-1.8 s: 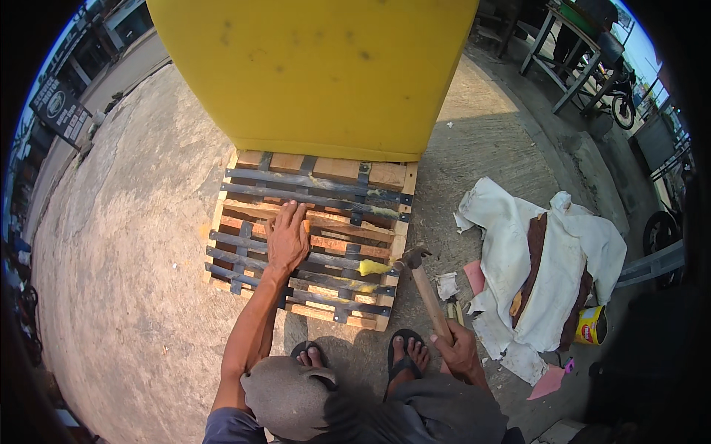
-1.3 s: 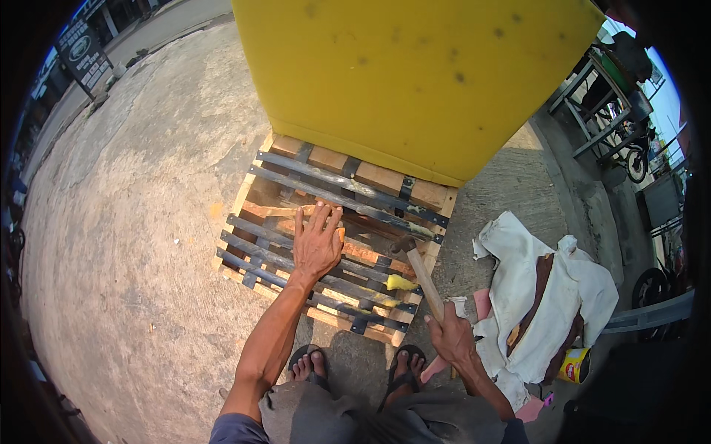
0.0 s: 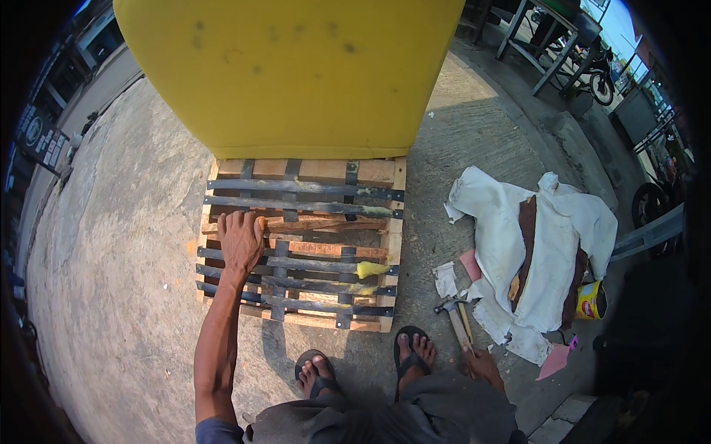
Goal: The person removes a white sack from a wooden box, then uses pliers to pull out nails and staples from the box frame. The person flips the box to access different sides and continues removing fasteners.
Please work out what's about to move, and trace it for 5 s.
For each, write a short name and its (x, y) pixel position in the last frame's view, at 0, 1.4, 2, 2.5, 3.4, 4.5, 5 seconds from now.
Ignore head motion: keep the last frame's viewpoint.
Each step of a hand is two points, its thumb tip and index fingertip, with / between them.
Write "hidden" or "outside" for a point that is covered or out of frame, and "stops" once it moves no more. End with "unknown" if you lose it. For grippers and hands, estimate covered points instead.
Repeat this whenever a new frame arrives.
claw hammer with wooden handle: (458, 326) (443, 334) stops
pliers with pale yellow handles: (464, 319) (364, 163) (317, 169) (374, 162) (274, 169) (243, 177) (295, 191)
broken wooden slat: (298, 225) (241, 225) (241, 225) (241, 225) (241, 225) (239, 231) (229, 223)
left hand: (258, 219)/(252, 214) (385, 195)/(364, 174) (387, 195)/(369, 172) (387, 198)/(373, 175) (297, 179)/(285, 178) (331, 183)/(315, 173) (303, 190)/(297, 178)
right hand: (465, 350)/(467, 358) (424, 185)/(410, 166) (382, 161)/(378, 154) (413, 176)/(439, 174) (348, 168)/(342, 150) (314, 156)/(319, 148) (329, 186)/(349, 204)

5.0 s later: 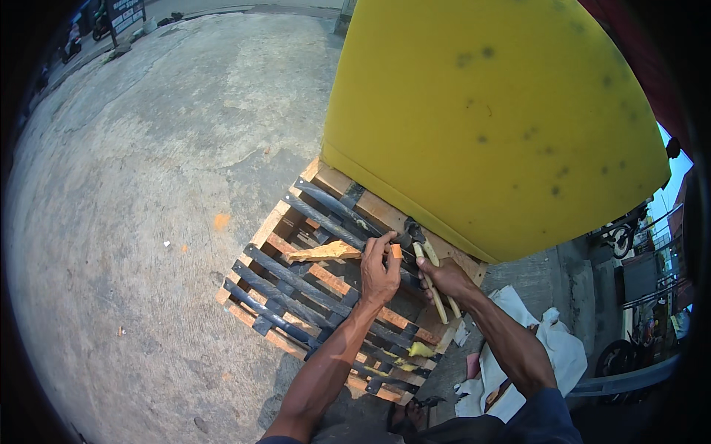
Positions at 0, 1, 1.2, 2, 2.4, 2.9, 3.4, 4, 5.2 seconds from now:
pliers with pale yellow handles: (428, 266) (411, 221) (403, 200) (366, 191) (402, 241) (522, 410) (471, 390) (328, 362) (360, 365)
broken wooden slat: (329, 252) (312, 256) (314, 255) (299, 253) (306, 252) (361, 264) (327, 276) (159, 353) (213, 401)
short black rubber strap: hidden hidden hidden hidden hidden hidden hidden (179, 301) (195, 375)
left hand: (395, 248)/(393, 232) (364, 202)/(346, 197) (367, 196)/(351, 196) (374, 212)/(361, 194) (367, 217)/(366, 203) (343, 238)/(328, 231) (290, 253)/(252, 266) (106, 414)/(99, 413) outside
right hand: (420, 258)/(426, 282) (414, 229)/(403, 205) (409, 209)/(406, 199) (384, 193)/(383, 182) (386, 242)/(399, 256) (514, 409)/(507, 417) (466, 396)/(464, 403) (362, 369)/(336, 352) (344, 387)/(347, 362)

